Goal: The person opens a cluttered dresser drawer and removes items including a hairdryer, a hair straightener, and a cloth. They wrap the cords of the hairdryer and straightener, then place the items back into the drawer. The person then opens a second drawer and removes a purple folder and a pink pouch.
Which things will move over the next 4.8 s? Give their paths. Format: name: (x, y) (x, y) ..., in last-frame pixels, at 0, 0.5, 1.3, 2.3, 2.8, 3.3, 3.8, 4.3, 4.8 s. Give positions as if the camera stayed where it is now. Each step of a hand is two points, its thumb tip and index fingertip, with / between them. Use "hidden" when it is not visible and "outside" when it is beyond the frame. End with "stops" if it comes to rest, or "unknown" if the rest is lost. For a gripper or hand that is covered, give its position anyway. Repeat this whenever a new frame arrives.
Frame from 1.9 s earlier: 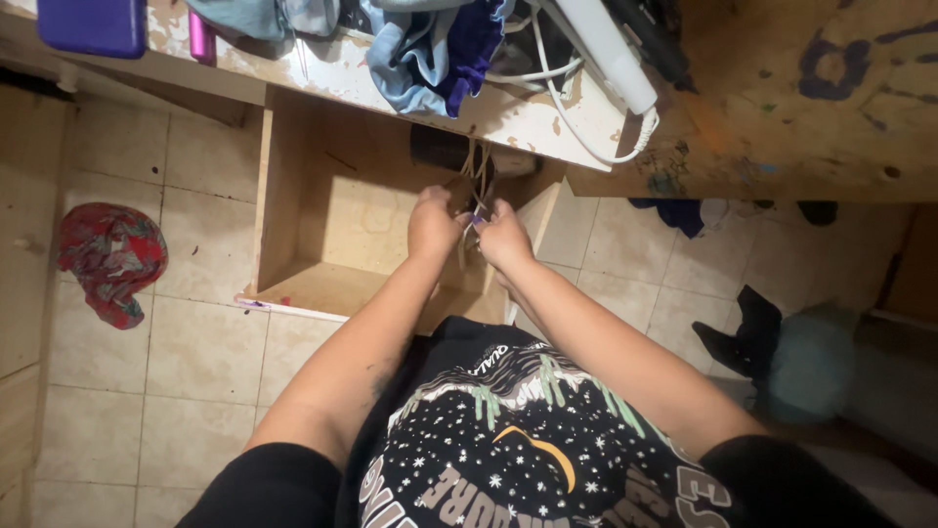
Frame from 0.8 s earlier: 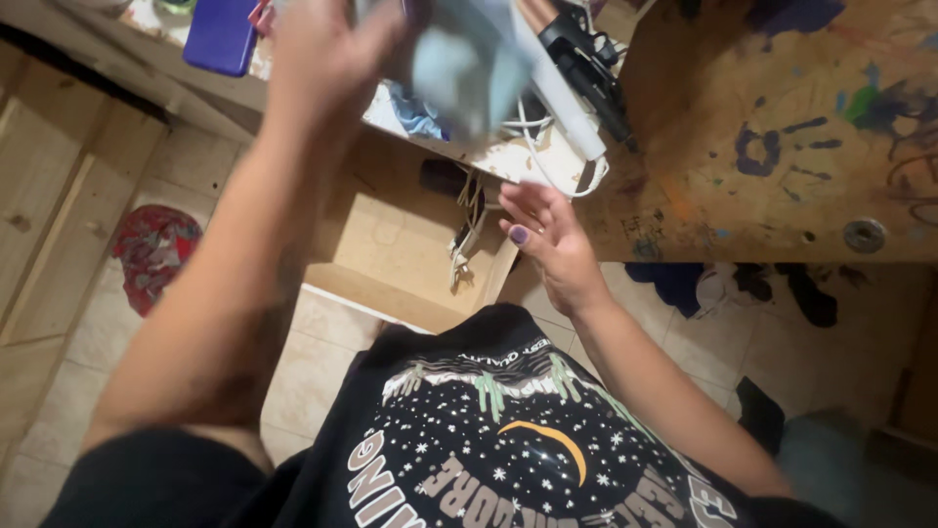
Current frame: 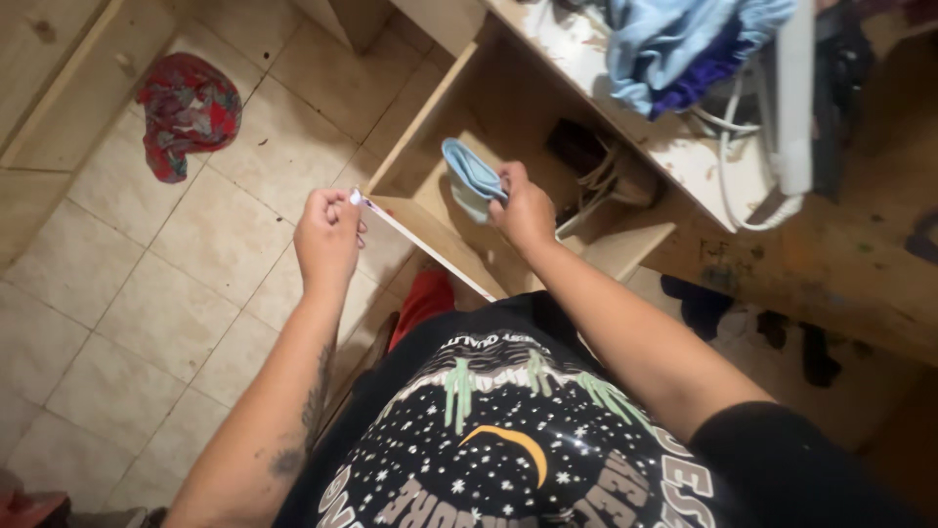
small folded light blue cloth: (473, 176) (428, 196) (438, 189) stops
light blue satin bonnet with purple lining: (682, 53) (682, 53) (742, 84) (546, 242) (567, 262) (603, 281) outside (599, 328) (637, 423)
left hand: (355, 197)/(353, 202) (361, 235)/(360, 232) (478, 241)/(476, 234) (470, 175)/(539, 167) (428, 225)/(491, 182) (420, 191)/(407, 135) (561, 323)/(618, 321) (484, 174)/(531, 198) (528, 220)/(517, 206)
right hand: (493, 206)/(498, 175) (456, 224)/(435, 211) (726, 97)/(781, 102) (600, 369)/(584, 354) (667, 275)/(620, 224) (724, 238)/(733, 187) (619, 375)/(590, 268) (585, 280)/(570, 236) (628, 258)/(609, 251)

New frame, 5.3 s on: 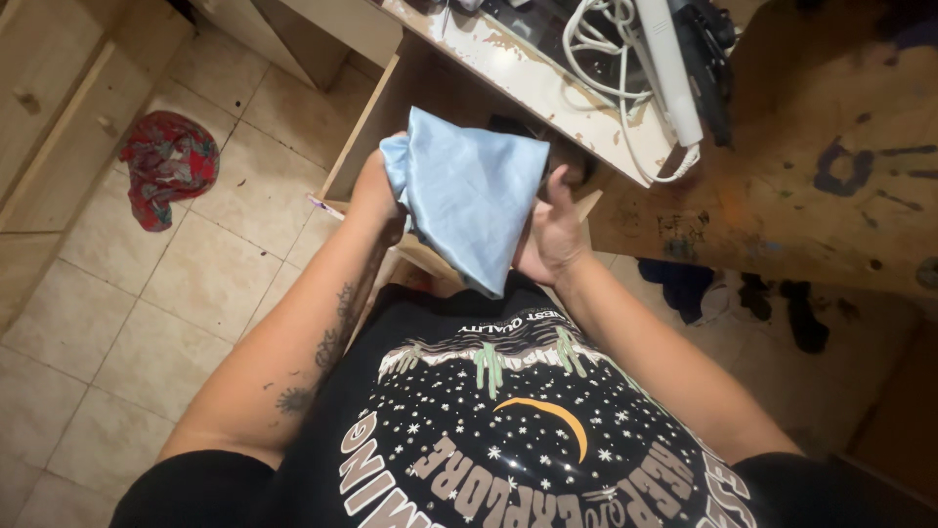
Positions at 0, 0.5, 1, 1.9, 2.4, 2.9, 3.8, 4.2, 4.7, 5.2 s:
light blue satin bonnet with purple lining: (469, 194) (459, 169) (414, 131) (379, 203) stops
white hair straightener with cord: (667, 62) (667, 62) (667, 62) outside outside outside (682, 71) (711, 180) (797, 200) (794, 177)
left hand: (418, 140)/(436, 142) (384, 208)/(388, 200) (376, 224)/(376, 204) (463, 127)/(455, 94) outside outside (429, 116)/(475, 101) (351, 118)/(376, 126) (99, 137)/(86, 117) (118, 161)/(123, 146)
right hand: (548, 177)/(485, 176) (479, 210)/(481, 184) (443, 175)/(443, 168) (617, 76)/(656, 39) (614, 67)/(652, 28) (620, 68)/(625, 45) (556, 184)/(567, 156) (556, 240)/(587, 212) (658, 223)/(694, 199) (667, 232)/(691, 216)

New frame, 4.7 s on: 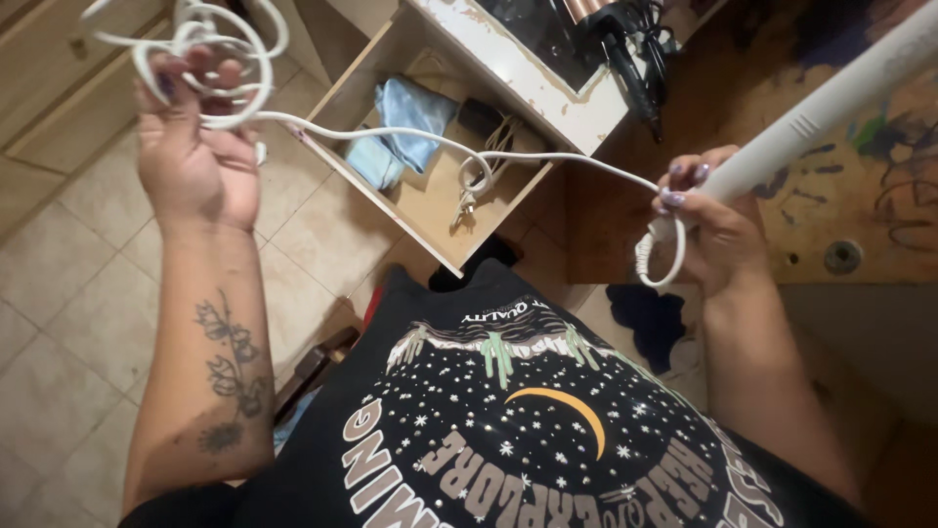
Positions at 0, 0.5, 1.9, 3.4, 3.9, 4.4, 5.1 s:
white hair straightener with cord: (813, 114) (807, 117) (593, 87) (455, 191) (745, 130) (880, 199) (739, 106)
left hand: (178, 86)/(170, 67) (189, 110)/(194, 99) (433, 149)/(436, 95) (260, 3)/outside unknown
right hand: (674, 202)/(706, 179) (678, 221)/(701, 205) (559, 220)/(555, 195) (497, 289)/(489, 270) (667, 201)/(669, 207) (838, 186)/(867, 202) (662, 179)/(663, 176)

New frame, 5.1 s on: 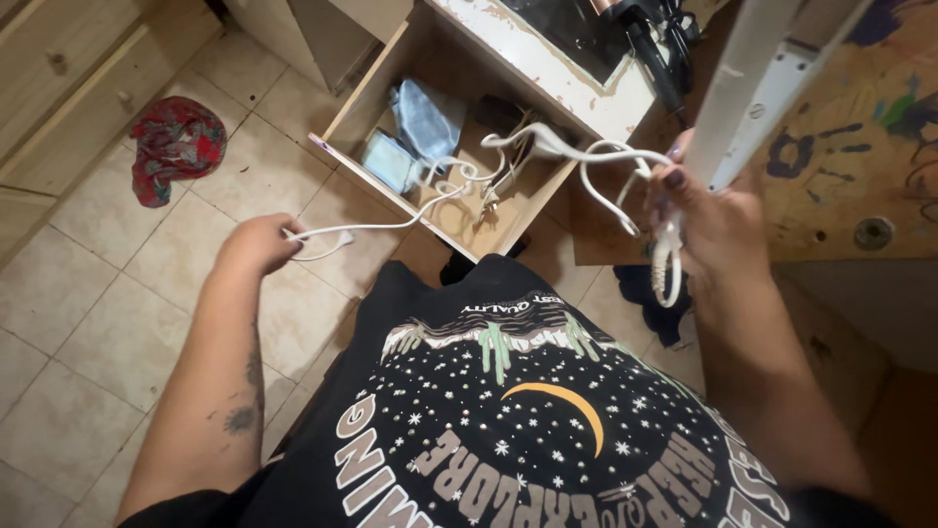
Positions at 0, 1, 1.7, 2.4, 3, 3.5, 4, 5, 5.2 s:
white hair straightener with cord: (747, 88) (635, 78) (539, 103) (656, 89) (680, 71) (612, 87) (618, 91) (610, 86) (660, 80)
left hand: (301, 245)/(298, 234) (338, 87)/(351, 82) (429, 123)/(441, 107) (511, 245)/(531, 222) (460, 156)/(476, 175) (522, 219)/(520, 201) (521, 178)/(509, 112) (386, 61)/(440, 75) (471, 123)/(491, 151)
right hand: (666, 165)/(666, 162) (567, 183)/(562, 160) (526, 214)/(485, 178) (577, 210)/(564, 180) (584, 176)/(576, 145) (552, 177)/(543, 164) (543, 189)/(532, 171) (544, 177)/(540, 159) (564, 142)/(564, 125)

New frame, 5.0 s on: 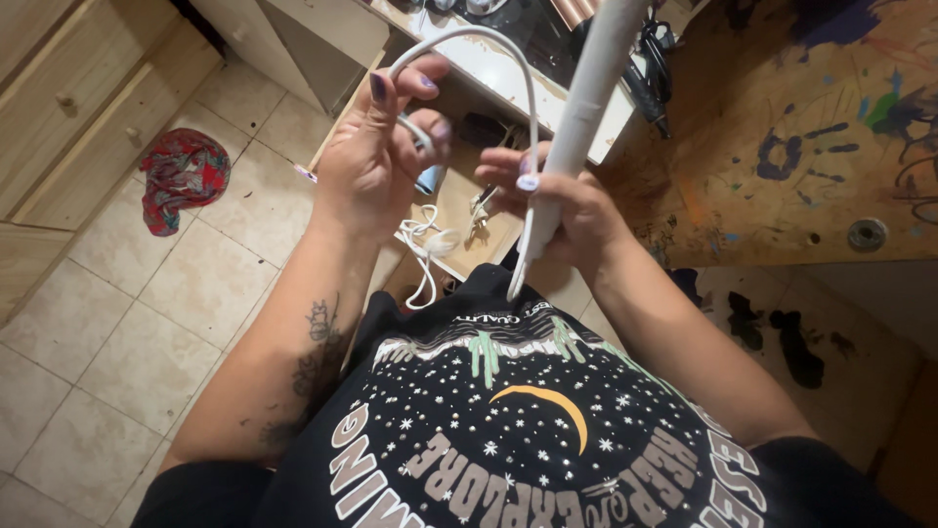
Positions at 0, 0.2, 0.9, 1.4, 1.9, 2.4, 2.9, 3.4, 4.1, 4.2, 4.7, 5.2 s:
white hair straightener with cord: (589, 95) (637, 88) (607, 84) (658, 75) (562, 90) (513, 90) (578, 79) (679, 65) (586, 75) (567, 80) (517, 142) (625, 65)
left hand: (370, 81)/(422, 92) (456, 136)/(478, 162) (509, 188)/(514, 187) (436, 183)/(444, 186) (414, 103)/(408, 103) (436, 73)/(436, 65) (455, 124)/(443, 73) (452, 227)/(456, 212) (491, 149)/(466, 100) (506, 131)/(475, 72) (552, 110)/(549, 67) (493, 238)/(486, 182)
right hand: (530, 185)/(526, 168) (548, 150)/(548, 135) (520, 146)/(527, 105) (599, 128)/(595, 118) (523, 200)/(518, 170) (477, 195)/(474, 169) (528, 149)/(520, 115) (628, 133)/(608, 35) (526, 196)/(504, 134) (517, 197)/(500, 133) (494, 198)/(478, 168) (578, 141)/(548, 128)

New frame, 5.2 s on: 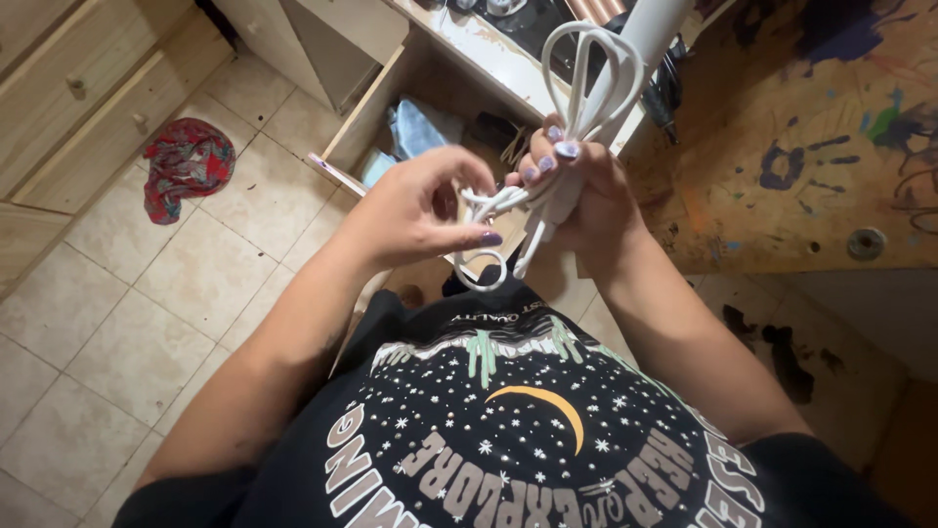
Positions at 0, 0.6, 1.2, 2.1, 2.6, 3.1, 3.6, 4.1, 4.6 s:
white hair straightener with cord: (627, 73) (639, 73) (681, 72) (617, 92) (707, 90) (809, 103) (830, 90) (705, 70) (623, 64)
left hand: (492, 242)/(487, 185) (422, 262)/(460, 204) (335, 157)/(336, 195) (292, 146)/(209, 32) (371, 245)/(319, 229) (275, 197)/(268, 205) (201, 190)/(168, 213) (327, 267)/(324, 293) (406, 296)/(416, 303)
right hand: (579, 147)/(549, 133) (596, 133)/(572, 142) (624, 119)/(615, 115) (564, 173)/(550, 168) (640, 147)/(635, 136) (750, 115)/(756, 104) (787, 95)/(790, 94) (680, 119)/(658, 109) (584, 135)/(566, 115)

